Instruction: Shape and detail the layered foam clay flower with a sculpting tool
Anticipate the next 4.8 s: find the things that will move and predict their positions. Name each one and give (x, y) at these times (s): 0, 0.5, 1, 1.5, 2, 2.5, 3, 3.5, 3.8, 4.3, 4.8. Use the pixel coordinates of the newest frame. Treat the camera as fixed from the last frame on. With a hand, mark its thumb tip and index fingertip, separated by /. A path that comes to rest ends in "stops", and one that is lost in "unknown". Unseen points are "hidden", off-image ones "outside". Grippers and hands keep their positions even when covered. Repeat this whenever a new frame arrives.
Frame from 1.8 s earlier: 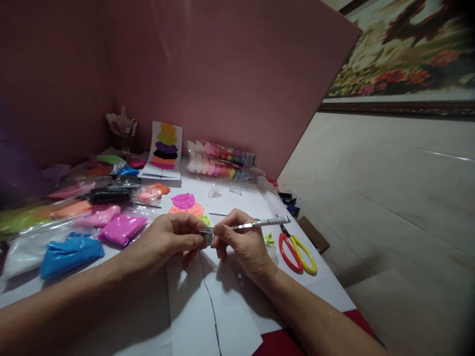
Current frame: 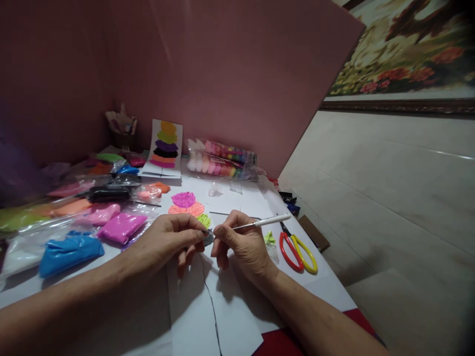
metal fork with striped handle: (248, 224) (248, 227) (248, 229) (250, 240) (253, 235) (251, 236) (251, 238) stops
right hand: (215, 224)/(225, 235) (219, 220)/(226, 232) (214, 225)/(222, 236) (209, 235)/(216, 242) (214, 225)/(221, 235) (211, 230)/(220, 238) (209, 232)/(218, 240) (208, 234)/(218, 241) stops

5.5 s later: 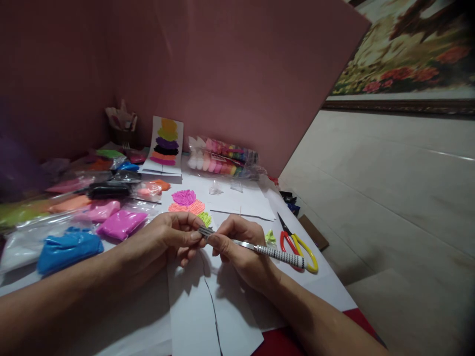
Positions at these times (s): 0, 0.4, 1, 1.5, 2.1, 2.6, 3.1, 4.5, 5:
metal fork with striped handle: (251, 246) (251, 245) (247, 231) (246, 231) (244, 230) (243, 231) (244, 226) (250, 226) (246, 232)
left hand: (206, 236)/(204, 232) (207, 236)/(204, 233) (211, 236)/(205, 229) (209, 232)/(206, 231) (205, 236)/(205, 235) (209, 235)/(204, 235) (210, 233)/(213, 235) (208, 228)/(210, 232) (206, 233)/(207, 235)
right hand: (207, 237)/(218, 246) (208, 235)/(218, 245) (216, 221)/(223, 230) (213, 224)/(221, 232) (211, 226)/(220, 233) (210, 227)/(220, 234) (217, 219)/(225, 228) (221, 219)/(228, 229) (210, 227)/(218, 234)

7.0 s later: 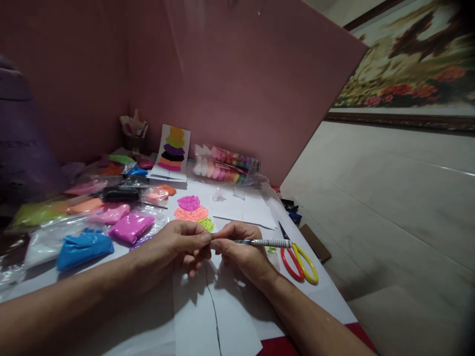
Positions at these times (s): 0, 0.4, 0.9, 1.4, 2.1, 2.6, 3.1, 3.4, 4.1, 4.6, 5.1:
metal fork with striped handle: (249, 242) (248, 239) (252, 234) (250, 240) (264, 229) (251, 241) (252, 238) (253, 235) (241, 252) (240, 243) (240, 243)
left hand: (216, 234)/(212, 248) (219, 236)/(206, 247) (210, 226)/(207, 231) (219, 232)/(211, 245) (207, 220)/(192, 229) (220, 238)/(213, 245) (220, 240)/(207, 251) (223, 237)/(207, 247) (204, 212)/(189, 224) (195, 199)/(185, 209) (185, 189)/(183, 199)
right hand: (211, 241)/(217, 242) (215, 237)/(219, 243) (223, 231)/(228, 238) (216, 236)/(223, 242) (233, 221)/(234, 220) (217, 235)/(222, 240) (219, 235)/(220, 235) (223, 233)/(224, 231) (241, 226)/(229, 227) (232, 225)/(220, 221) (225, 235)/(212, 233)

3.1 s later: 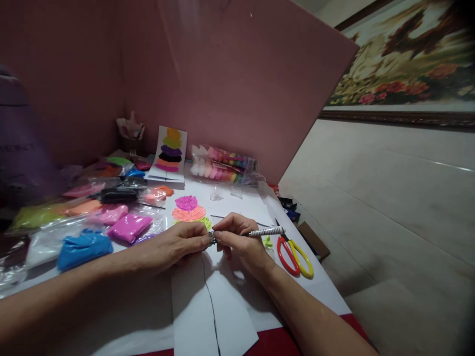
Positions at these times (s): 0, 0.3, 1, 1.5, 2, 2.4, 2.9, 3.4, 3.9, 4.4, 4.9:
metal fork with striped handle: (246, 234) (248, 231) (238, 249) (236, 241) stops
left hand: (216, 237)/(203, 248) (219, 234)/(204, 245) (200, 211)/(185, 222) (191, 199)/(181, 209) (182, 189)/(180, 199) (186, 190)/(181, 204) (200, 210)/(193, 223) (188, 193)/(185, 202) (190, 195)/(192, 197) (188, 198)/(186, 197) (184, 194)/(183, 195)
right hand: (215, 233)/(216, 232) (219, 231)/(220, 228) (237, 224)/(226, 226) (228, 223)/(217, 219) (221, 233)/(209, 231) (222, 230)/(211, 229) (221, 230)/(211, 228) (236, 217)/(231, 208) (236, 208)/(229, 205) (220, 186)/(217, 188) (216, 187)/(215, 187)

